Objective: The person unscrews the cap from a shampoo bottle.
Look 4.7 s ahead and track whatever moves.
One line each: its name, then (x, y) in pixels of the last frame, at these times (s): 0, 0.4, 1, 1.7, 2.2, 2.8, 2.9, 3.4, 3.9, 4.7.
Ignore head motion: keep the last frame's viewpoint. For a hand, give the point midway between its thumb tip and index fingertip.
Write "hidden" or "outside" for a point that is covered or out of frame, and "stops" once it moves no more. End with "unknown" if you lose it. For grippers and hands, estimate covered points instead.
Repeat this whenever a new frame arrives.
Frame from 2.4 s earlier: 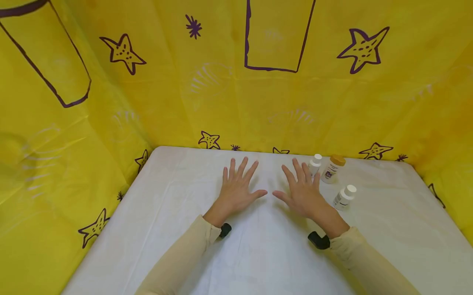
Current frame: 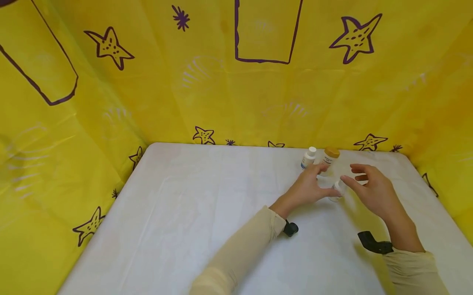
small white bottle with dark lettering: (337, 189) (337, 189) (339, 188) (337, 186) (326, 181) (311, 180) (308, 180) (291, 180) (279, 184) (275, 185)
small white screw cap: (344, 182) (344, 182) (346, 180) (343, 178) (333, 174) (317, 172) (314, 172) (296, 171) (284, 175) (281, 177)
left hand: (334, 180) (341, 186) (344, 191) (341, 191) (330, 185) (317, 186) (314, 186) (298, 186) (287, 190) (282, 191)
right hand: (346, 172) (343, 178) (343, 184) (341, 181) (331, 177) (313, 176) (310, 176) (292, 175) (280, 179) (275, 181)

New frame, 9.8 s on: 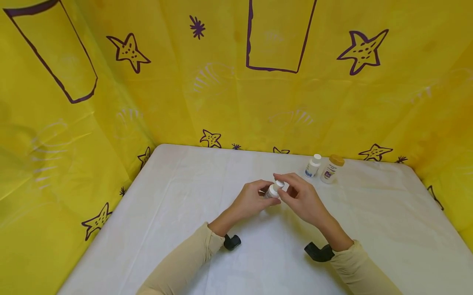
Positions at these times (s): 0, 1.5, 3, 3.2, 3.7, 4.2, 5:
small white bottle with dark lettering: (273, 191) (270, 192) (229, 168) (226, 168) (226, 170) stops
small white screw cap: (279, 184) (279, 183) (245, 170) (243, 170) (241, 174) (240, 176) (241, 179)
left hand: (278, 196) (274, 195) (231, 168) (229, 168) stops
right hand: (274, 185) (274, 184) (240, 172) (238, 173) (236, 177) (235, 181) (243, 180)

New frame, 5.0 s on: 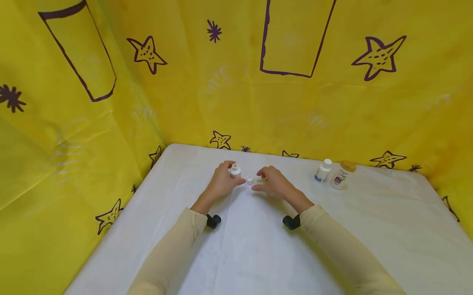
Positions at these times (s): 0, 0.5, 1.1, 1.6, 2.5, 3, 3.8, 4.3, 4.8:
left hand: (237, 172) (241, 164) (266, 163) (299, 168) (318, 166) (326, 167) (325, 170) (323, 170) (314, 169)
right hand: (253, 182) (271, 177) (306, 169) (326, 165) (330, 161) (327, 163) (326, 167) (325, 166) (313, 163)

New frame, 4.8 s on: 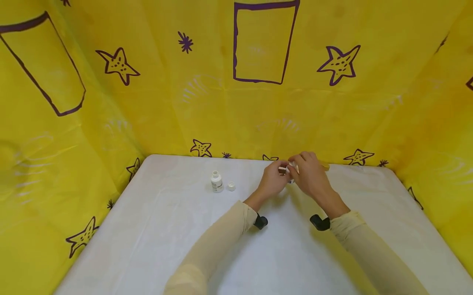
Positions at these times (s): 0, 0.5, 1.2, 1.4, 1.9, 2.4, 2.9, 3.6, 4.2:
small white bottle with blue label: (290, 172) (286, 172) (282, 181) (281, 182) (275, 188) (272, 190) (272, 192) (271, 195) (274, 196)
left hand: (290, 170) (288, 169) (286, 182) (285, 186) (279, 192) (277, 195) (277, 198) stops
right hand: (288, 165) (285, 164) (281, 172) (279, 175) (276, 183) (274, 188) (273, 190) (272, 189) (276, 191)

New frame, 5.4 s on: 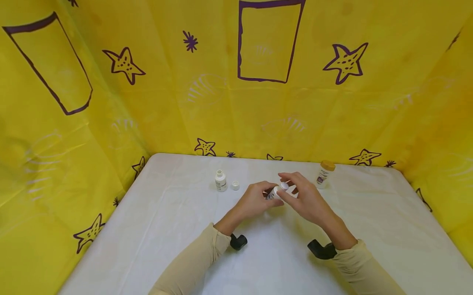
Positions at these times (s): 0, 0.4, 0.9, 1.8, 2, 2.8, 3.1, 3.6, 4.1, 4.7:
left hand: (281, 197) (284, 199) (282, 199) (280, 202) (280, 202) (279, 201) (279, 202) (278, 203) (277, 202) (280, 207)
right hand: (277, 185) (281, 191) (278, 190) (277, 193) (276, 194) (276, 188) (279, 192) (277, 192) (275, 191) (278, 199)

